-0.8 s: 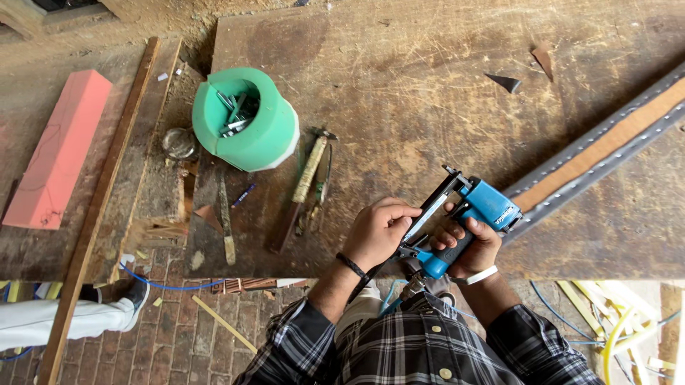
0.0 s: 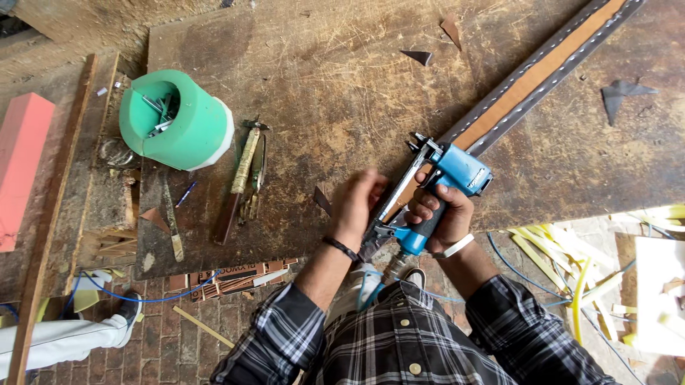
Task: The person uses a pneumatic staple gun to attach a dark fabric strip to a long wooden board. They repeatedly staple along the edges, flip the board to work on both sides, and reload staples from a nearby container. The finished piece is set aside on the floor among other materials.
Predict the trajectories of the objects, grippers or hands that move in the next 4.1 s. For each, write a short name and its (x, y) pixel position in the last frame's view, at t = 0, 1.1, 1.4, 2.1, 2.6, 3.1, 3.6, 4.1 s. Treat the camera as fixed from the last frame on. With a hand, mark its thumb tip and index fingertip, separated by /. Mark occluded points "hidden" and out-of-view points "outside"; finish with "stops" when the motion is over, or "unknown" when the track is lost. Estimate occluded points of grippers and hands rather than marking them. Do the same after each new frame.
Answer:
blue pneumatic staple gun: (439, 187) (466, 158) (554, 167) (606, 200) (548, 191) (554, 186) (595, 193) (651, 195)
long wooden board edged with dark fabric: (516, 94) (490, 113) (471, 131) (485, 164) (483, 164) (480, 165) (478, 163) (468, 160)
left hand: (368, 170)/(382, 182) (428, 151)/(419, 175) (456, 169)/(426, 130) (437, 210)/(422, 160) (474, 194)/(463, 147) (473, 195)/(463, 151) (473, 196)/(459, 149) (464, 193)/(451, 147)
right hand: (441, 186)/(418, 178) (456, 167)/(450, 159) (535, 188)/(540, 188) (587, 216)/(592, 228) (539, 205)/(542, 213) (544, 197)/(555, 206) (583, 208)/(586, 218) (633, 207)/(636, 218)

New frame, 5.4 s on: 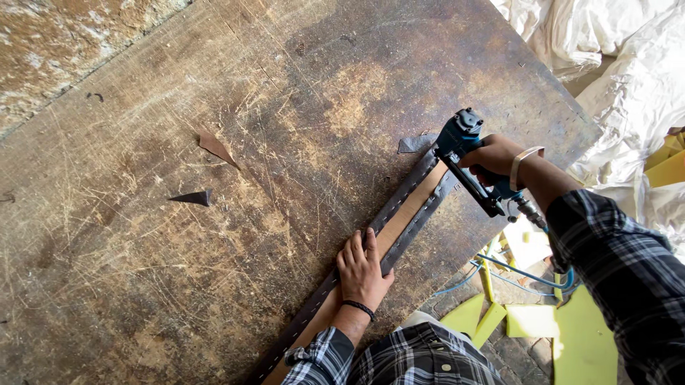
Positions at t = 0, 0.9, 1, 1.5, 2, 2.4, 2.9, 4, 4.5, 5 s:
blue pneumatic staple gun: (473, 156) (459, 182) (459, 182) (459, 182) hidden hidden hidden hidden hidden hidden
long wooden board edged with dark fabric: (345, 287) (369, 315) (369, 315) (369, 315) hidden hidden hidden hidden hidden hidden
left hand: (390, 268)/(367, 228) (417, 250)/(413, 222) (446, 267)/(448, 241) outside outside outside outside outside outside outside
right hand: (460, 161)/(469, 166) (479, 284)/(477, 274) (501, 325)/(500, 315) outside outside outside outside outside outside outside

